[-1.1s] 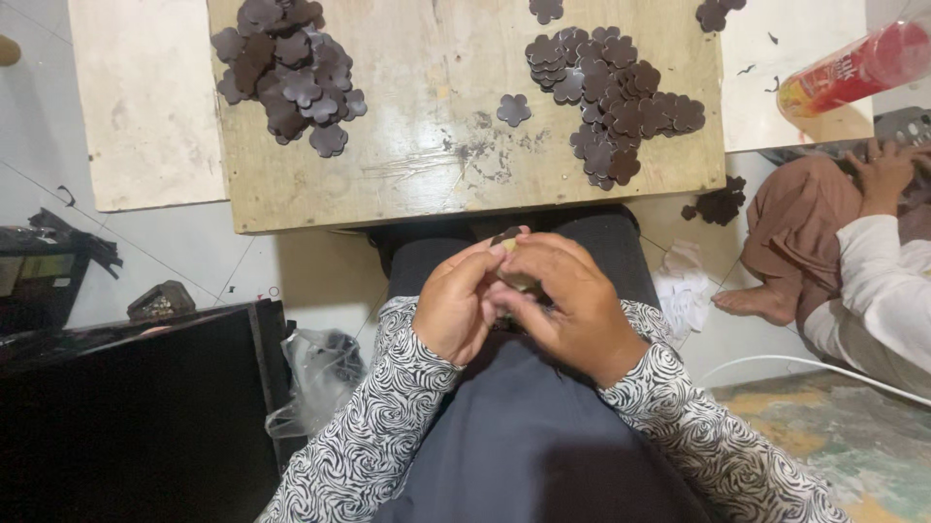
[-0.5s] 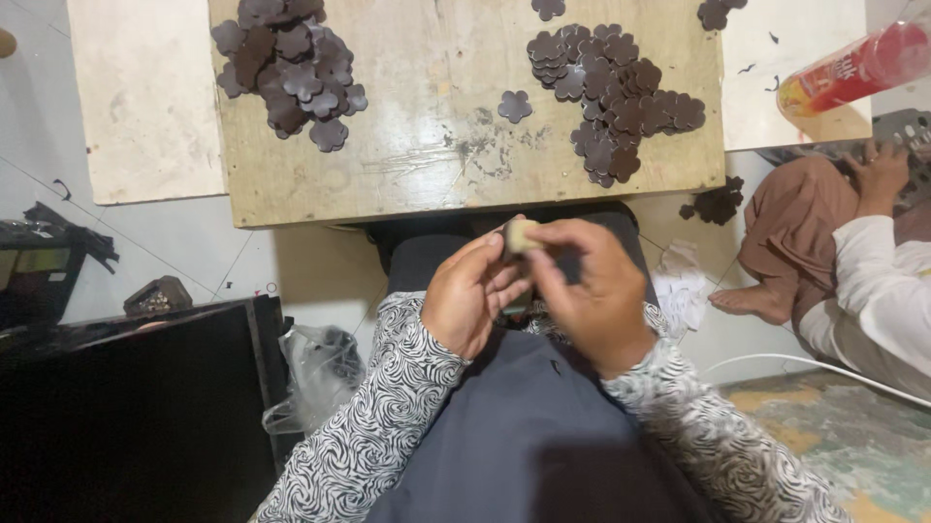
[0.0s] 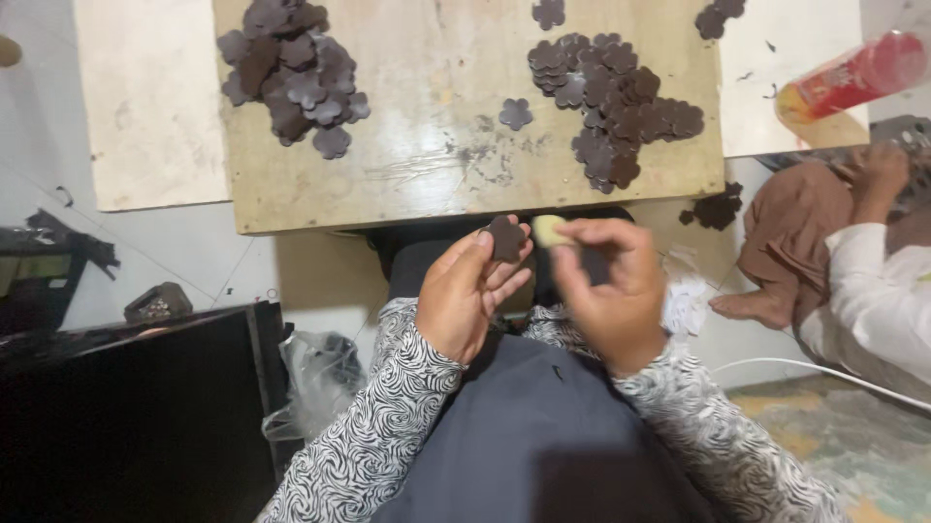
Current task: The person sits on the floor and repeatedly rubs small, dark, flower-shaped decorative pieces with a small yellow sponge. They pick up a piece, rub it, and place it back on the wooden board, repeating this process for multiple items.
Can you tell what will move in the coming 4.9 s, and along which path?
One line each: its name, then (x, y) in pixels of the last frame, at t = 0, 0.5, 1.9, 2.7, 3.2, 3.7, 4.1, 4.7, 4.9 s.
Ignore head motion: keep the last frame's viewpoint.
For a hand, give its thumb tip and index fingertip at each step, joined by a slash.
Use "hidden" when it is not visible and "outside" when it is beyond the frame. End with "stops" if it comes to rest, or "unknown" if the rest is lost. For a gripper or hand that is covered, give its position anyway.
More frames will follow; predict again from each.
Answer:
small yellow sponge: (548, 230) (535, 239) (570, 232) (521, 251) (511, 257) (506, 272) (492, 271) (503, 255) (557, 235)
dark brown flower-shaped piece: (503, 238) (533, 285) hidden (513, 246) (515, 240) (479, 277) (483, 276) (494, 281) (489, 262)
left hand: (481, 236)/(512, 223) (527, 272)/(544, 240) (518, 267)/(530, 249) (504, 259)/(526, 238) (492, 248)/(516, 226) (459, 240)/(516, 237) (472, 289)/(529, 209) (495, 298)/(522, 205) (481, 277)/(507, 210)
right hand: (561, 252)/(588, 233) (549, 263)/(566, 242) (579, 244)/(601, 222) (524, 291)/(519, 268) (521, 294)/(517, 279) (536, 271)/(539, 264) (505, 292)/(503, 270) (524, 277)/(519, 256) (585, 237)/(596, 219)

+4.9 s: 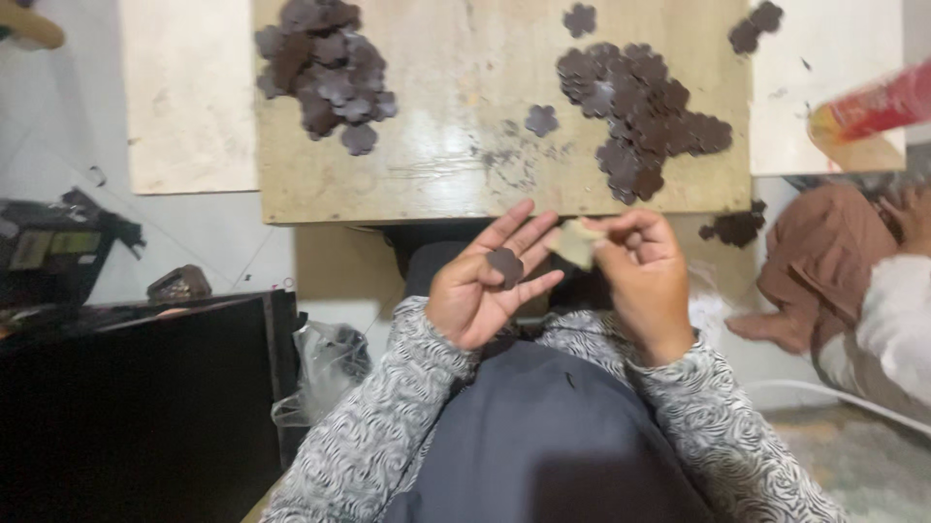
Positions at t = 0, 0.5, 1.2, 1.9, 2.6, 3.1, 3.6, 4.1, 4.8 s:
small yellow sponge: (573, 243) (567, 253) (558, 253) outside outside outside hidden hidden outside
plastic bottle with red label: (876, 109) (876, 109) (876, 109) (876, 109) (876, 109) outside outside outside hidden
left hand: (495, 280)/(524, 215) (398, 121)/(384, 71) (463, 136)/(385, 101) (499, 120)/(432, 81) (494, 125)/(432, 89) (505, 123)/(442, 89) stops
right hand: (601, 246)/(613, 229) (574, 230)/(581, 214) (575, 238)/(560, 232) outside outside outside outside (926, 112)/(925, 86) outside

